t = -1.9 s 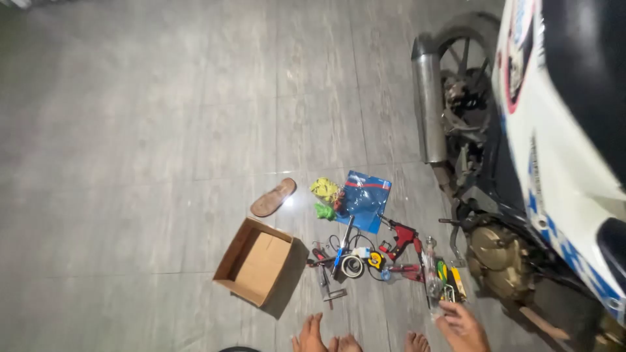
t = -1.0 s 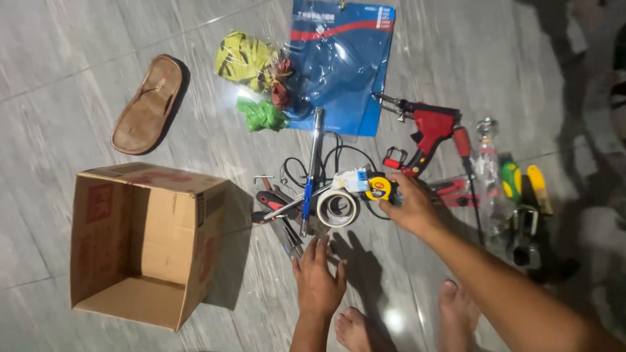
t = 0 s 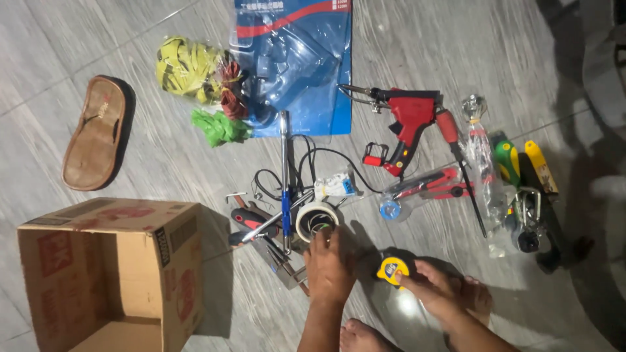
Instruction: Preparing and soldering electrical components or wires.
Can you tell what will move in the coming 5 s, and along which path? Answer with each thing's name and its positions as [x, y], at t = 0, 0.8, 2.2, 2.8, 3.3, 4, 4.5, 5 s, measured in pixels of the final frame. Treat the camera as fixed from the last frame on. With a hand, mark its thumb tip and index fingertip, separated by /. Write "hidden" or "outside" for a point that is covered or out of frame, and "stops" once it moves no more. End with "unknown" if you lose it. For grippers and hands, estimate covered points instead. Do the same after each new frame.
yellow tape measure: [393, 270] [379, 265] stops
red soldering gun: [410, 113] [410, 113] [414, 122] [486, 194] [514, 226] [488, 236] [491, 250] [455, 260]
white tape roll: [317, 222] [325, 243] stops
small white and blue packet: [335, 186] [357, 202] [353, 235] stops
red cutter in plastic wrap: [430, 184] [400, 204] [414, 212] stops
chrome wrench with blue grip: [285, 181] [285, 181] [285, 181] [285, 181] [285, 181] [249, 252] [183, 299] [183, 299]
left hand: [351, 256]/[337, 226] [341, 219]/[344, 195] [302, 181]/[302, 177] [306, 186]/[305, 178] [310, 202]/[311, 194] [297, 295]/[295, 286] [332, 303]/[336, 293] [306, 324]/[310, 325]
right hand: [400, 277]/[404, 264] [404, 217]/[404, 196] [402, 158]/[402, 165] [450, 227]/[452, 225] [482, 277]/[489, 268] [473, 288]/[471, 285] [473, 309]/[472, 297] [431, 312]/[436, 303]

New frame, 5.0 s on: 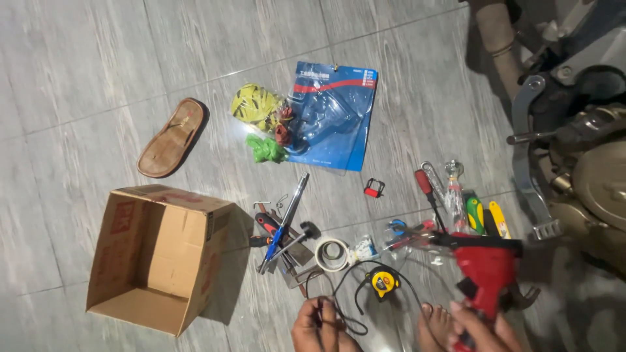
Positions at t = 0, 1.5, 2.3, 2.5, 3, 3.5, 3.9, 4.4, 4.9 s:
red soldering gun: [485, 269] [281, 307] [277, 286] [280, 311] hidden hidden hidden hidden hidden
blue spool of solder wire: [397, 228] [374, 226] [407, 230] [437, 214] outside hidden hidden hidden hidden
left hand: [329, 302]/[332, 304] [302, 297]/[291, 283] [299, 296]/[283, 274] unknown
right hand: [457, 312]/[462, 305] [372, 241]/[373, 218] [401, 237]/[410, 220] [437, 228]/[448, 203] unknown

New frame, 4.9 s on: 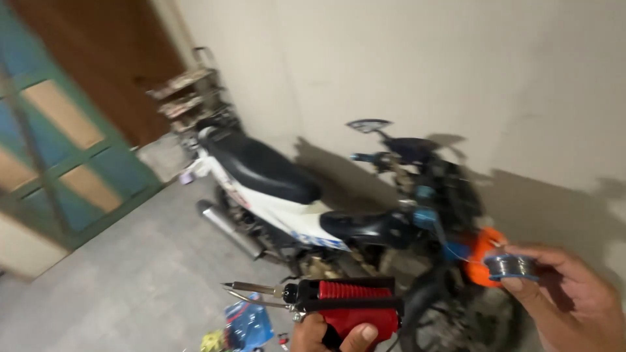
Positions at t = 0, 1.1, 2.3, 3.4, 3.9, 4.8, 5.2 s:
red soldering gun: [354, 311] outside hidden hidden hidden hidden hidden
blue spool of solder wire: [512, 268] outside hidden hidden hidden hidden hidden
left hand: [370, 327]/[362, 296] outside unknown
right hand: [509, 275]/[508, 252] outside unknown

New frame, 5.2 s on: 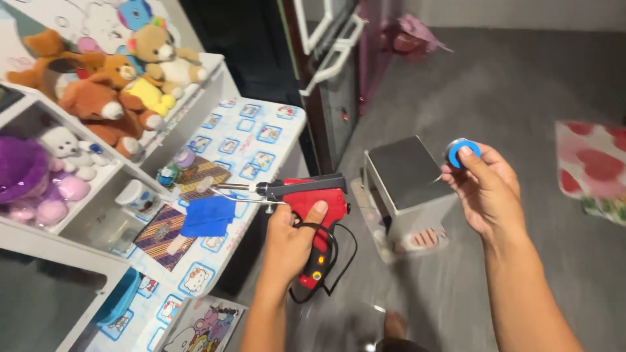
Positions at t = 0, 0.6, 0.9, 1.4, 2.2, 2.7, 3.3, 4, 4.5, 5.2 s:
red soldering gun: [313, 202] [271, 131] [231, 101] [190, 89] [215, 118] [217, 117] [219, 112] [205, 99] [216, 98] hidden
blue spool of solder wire: [463, 154] [359, 74] [306, 54] [236, 55] [233, 113] [235, 116] [239, 115] [241, 110] [241, 110] hidden
left hand: [321, 204]/[319, 201] [276, 134]/[275, 135] [237, 107]/[236, 108] [200, 94]/[196, 95] [226, 122]/[217, 126] [227, 122]/[219, 127] [228, 122]/[211, 127] [211, 153]/[192, 161] [236, 188]/[225, 207] [379, 268]/[410, 298]
right hand: [467, 151]/[462, 146] [362, 70]/[358, 70] [306, 50]/[304, 50] [236, 49]/[234, 52] [229, 110]/[230, 112] [232, 114]/[230, 110] [244, 112]/[242, 108] [201, 107]/[192, 101] [198, 146]/[184, 146] [288, 262]/[276, 278]

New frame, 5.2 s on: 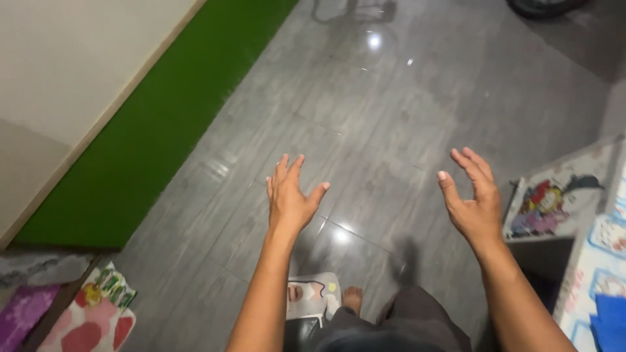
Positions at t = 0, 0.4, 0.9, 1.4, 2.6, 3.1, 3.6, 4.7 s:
left hand: [328, 187]/[301, 156] [366, 108]/[342, 76] [408, 30]/outside outside outside outside outside outside
right hand: [442, 175]/[455, 152] [446, 86]/[459, 61] outside outside outside outside outside outside

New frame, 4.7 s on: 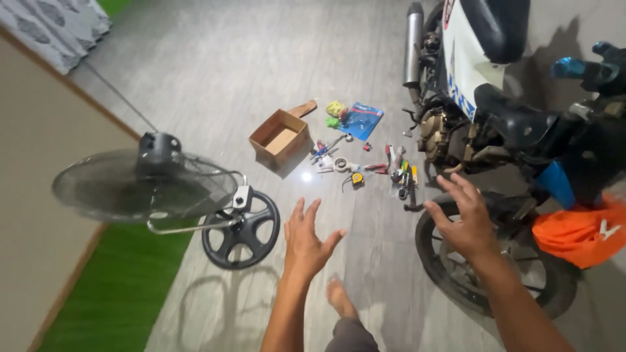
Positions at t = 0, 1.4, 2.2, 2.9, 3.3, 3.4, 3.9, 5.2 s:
small red and black spool holder: [367, 147] [367, 147] [367, 147] [367, 147] [366, 160] [367, 159] [360, 159] [329, 202]
blue blister package: [360, 121] [360, 121] [360, 121] [360, 121] [360, 121] [360, 121] [360, 121] [368, 65]
left hand: [342, 232]/[317, 199] [351, 67]/[337, 60] [349, 83]/[340, 78] [343, 92]/[338, 90] [346, 90]/[341, 91] [346, 90]/[342, 91] [346, 90]/[342, 94] [329, 119]/[329, 122]
right hand: [429, 203]/[440, 175] [408, 49]/[410, 37] [383, 89]/[385, 84] [355, 92]/[357, 85] [355, 94]/[356, 91] [355, 93]/[356, 90] [349, 86]/[349, 83] [368, 71]/[371, 73]

